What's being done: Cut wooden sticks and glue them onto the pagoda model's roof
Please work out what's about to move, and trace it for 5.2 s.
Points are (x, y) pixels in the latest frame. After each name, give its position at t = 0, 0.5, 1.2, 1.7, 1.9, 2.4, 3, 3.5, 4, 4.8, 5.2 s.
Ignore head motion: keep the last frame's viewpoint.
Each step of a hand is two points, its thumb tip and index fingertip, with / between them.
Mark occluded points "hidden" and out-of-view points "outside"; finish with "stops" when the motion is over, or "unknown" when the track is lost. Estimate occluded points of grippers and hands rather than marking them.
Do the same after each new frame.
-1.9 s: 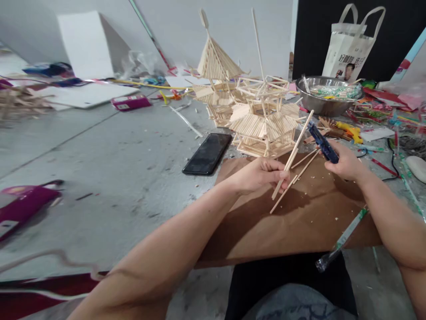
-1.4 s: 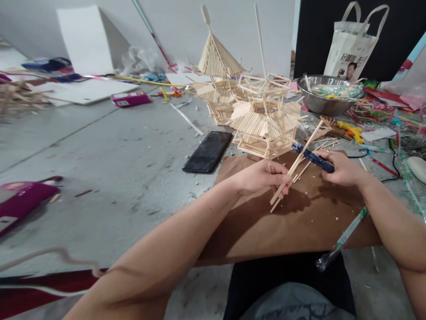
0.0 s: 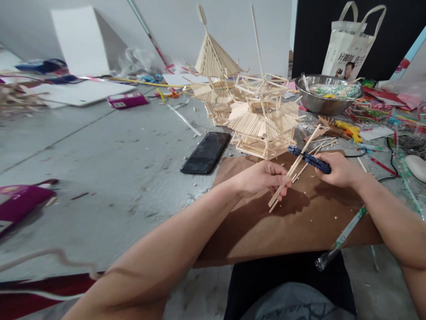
blue cutting pliers: (311, 160) (310, 157) (307, 153) (307, 154) (306, 153) (308, 153) (309, 156) stops
short wooden stick: (278, 190) (279, 178) (281, 154) (283, 153) (283, 152) (278, 152) (280, 153) (281, 152) (282, 153) stops
long wooden stick: (300, 159) (299, 155) (301, 143) (306, 142) (305, 142) (308, 141) (312, 145) stops
left hand: (295, 183)/(288, 189) (293, 174)/(289, 182) (283, 160)/(273, 170) (286, 160)/(276, 169) (284, 157)/(281, 169) (288, 158)/(282, 168) (292, 161)/(286, 171) (292, 160)/(284, 170) (293, 163)/(285, 173) (291, 165)/(279, 173) (293, 164)/(286, 171)
right hand: (319, 173)/(311, 170) (316, 170)/(312, 166) (311, 169)/(310, 159) (310, 168)/(308, 154) (311, 168)/(310, 154) (312, 166)/(310, 152) (313, 168)/(310, 152) (314, 168)/(310, 154) (314, 169)/(308, 150) (314, 172)/(309, 157) (313, 170)/(310, 157)

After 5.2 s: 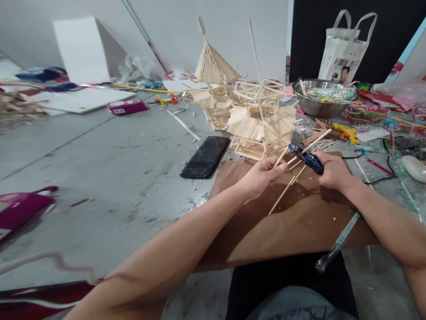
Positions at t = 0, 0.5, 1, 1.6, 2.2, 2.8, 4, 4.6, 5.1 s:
blue cutting pliers: (308, 159) (307, 159) (307, 161) (306, 158) (313, 158) (330, 147) (341, 153) stops
short wooden stick: (281, 157) (282, 157) (284, 163) (282, 159) (286, 161) (284, 161) (288, 167) (289, 166) (285, 168)
long wooden stick: (306, 149) (305, 150) (309, 153) (305, 151) (308, 149) (301, 158) (299, 167) (299, 167) (292, 174)
left hand: (290, 166)/(284, 173) (291, 165)/(282, 174) (292, 170)/(283, 179) (291, 166)/(284, 174) (290, 173)/(285, 182) (290, 170)/(285, 179) (295, 174)/(290, 184) (295, 173)/(291, 182) (288, 176)/(281, 185)
right hand: (311, 172)/(308, 159) (311, 172)/(305, 156) (310, 173)/(305, 157) (310, 170)/(302, 152) (314, 168)/(305, 145) (328, 147)/(339, 135) (306, 165)/(303, 164) (306, 163)/(305, 164) (306, 166)/(305, 169)

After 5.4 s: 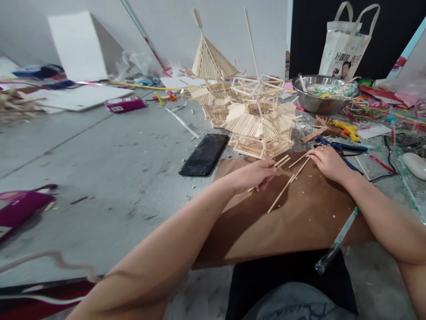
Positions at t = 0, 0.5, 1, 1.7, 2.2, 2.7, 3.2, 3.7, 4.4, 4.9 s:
short wooden stick: (280, 163) (278, 167) (278, 167) (279, 167) (278, 167) (286, 165) (287, 169) (293, 174) (294, 179) (288, 170)
long wooden stick: (278, 167) (282, 175) (259, 181) stops
long wooden stick: (302, 169) (302, 169) (302, 169) (300, 172) (299, 174) (313, 151) (305, 157) (298, 160) (298, 157) hidden
left hand: (279, 171)/(274, 176) (274, 181)/(282, 175) (276, 180)/(281, 176) (277, 179)/(276, 180) (278, 177)/(274, 182) (286, 172)/(284, 176) (290, 170)/(289, 173) (298, 178)/(291, 177) (300, 183)/(293, 181) (296, 174)/(293, 174)
right hand: (311, 156)/(307, 157) (309, 160)/(306, 160) (319, 149)/(316, 148) (305, 165)/(306, 168) (308, 166)/(305, 168) (313, 156)/(308, 155) (309, 154)/(308, 153) (302, 166)/(303, 162) (298, 172)/(297, 170) (315, 155)/(313, 154)

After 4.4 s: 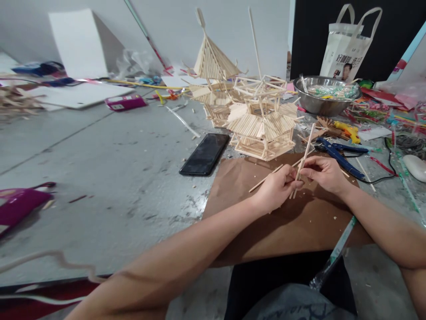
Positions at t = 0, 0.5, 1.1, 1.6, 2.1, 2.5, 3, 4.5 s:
short wooden stick: (296, 180) (289, 171) (285, 170) (290, 175) (294, 178) stops
long wooden stick: (305, 158) (324, 146) (322, 146) (308, 159) (303, 164) (302, 160) stops
left hand: (302, 184)/(294, 181) (297, 175)/(294, 175) (293, 167)/(290, 170) (299, 173)/(297, 175) (301, 183)/(303, 186) (302, 183)/(305, 180) (301, 183)/(302, 182) (302, 183)/(306, 183)
right hand: (299, 173)/(299, 171) (317, 156)/(315, 155) (321, 146)/(321, 141) (308, 166)/(296, 165) (300, 172)/(289, 164) (305, 171)/(291, 154) (302, 166)/(297, 156) (301, 168)/(298, 169)

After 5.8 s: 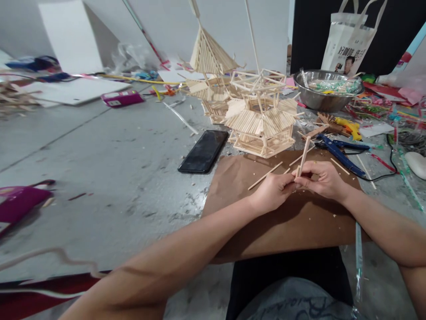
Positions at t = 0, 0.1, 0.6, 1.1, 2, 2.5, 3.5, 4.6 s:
blue cutting pliers: (337, 149) (337, 149) (337, 149) (337, 149) (337, 149) (335, 149) (325, 127) (309, 144)
short wooden stick: (298, 171) (298, 171) (298, 169) (298, 168) (301, 147) (286, 145) (293, 151) (279, 139)
long wooden stick: (304, 158) (303, 158) (303, 156) (304, 153) (318, 134) (298, 128) (306, 134) (294, 123)
left hand: (298, 185)/(295, 192) (297, 185)/(294, 191) (298, 184)/(294, 192) (300, 181)/(296, 189) (294, 157)/(290, 170) (289, 151)/(285, 164) (293, 159)/(290, 170) (272, 151)/(272, 161)
right hand: (296, 181)/(293, 180) (296, 181)/(294, 181) (296, 179)/(296, 182) (296, 177)/(297, 180) (313, 149)/(308, 152) (335, 159)/(341, 152) (322, 146)/(320, 143) (314, 164)/(309, 139)

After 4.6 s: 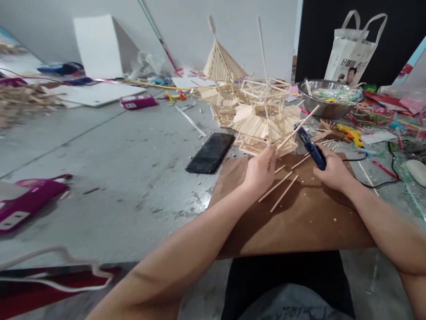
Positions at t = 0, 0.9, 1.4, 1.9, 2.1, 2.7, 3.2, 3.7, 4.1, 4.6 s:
blue cutting pliers: (311, 148) (306, 152) (306, 152) (310, 154) (310, 154) (307, 153) (305, 152) (306, 154) stops
short wooden stick: (283, 143) (285, 150) stops
long wooden stick: (297, 128) (305, 137) (305, 137) (301, 139) stops
left hand: (275, 154)/(275, 164) (278, 159)/(277, 167) (277, 159)/(278, 166) (283, 160)/(279, 171) (282, 160)/(279, 171) (281, 160)/(278, 171) (282, 157)/(280, 164) (287, 156)/(281, 168) (288, 157)/(281, 168) (284, 158)/(280, 168)
right hand: (315, 168)/(311, 144) (312, 172)/(308, 151) (314, 172)/(308, 153) (317, 175)/(311, 168) (318, 175)/(311, 168) (315, 174)/(310, 167) (312, 172)/(308, 164) (311, 172)/(307, 152) (314, 172)/(308, 153) (312, 173)/(310, 163)

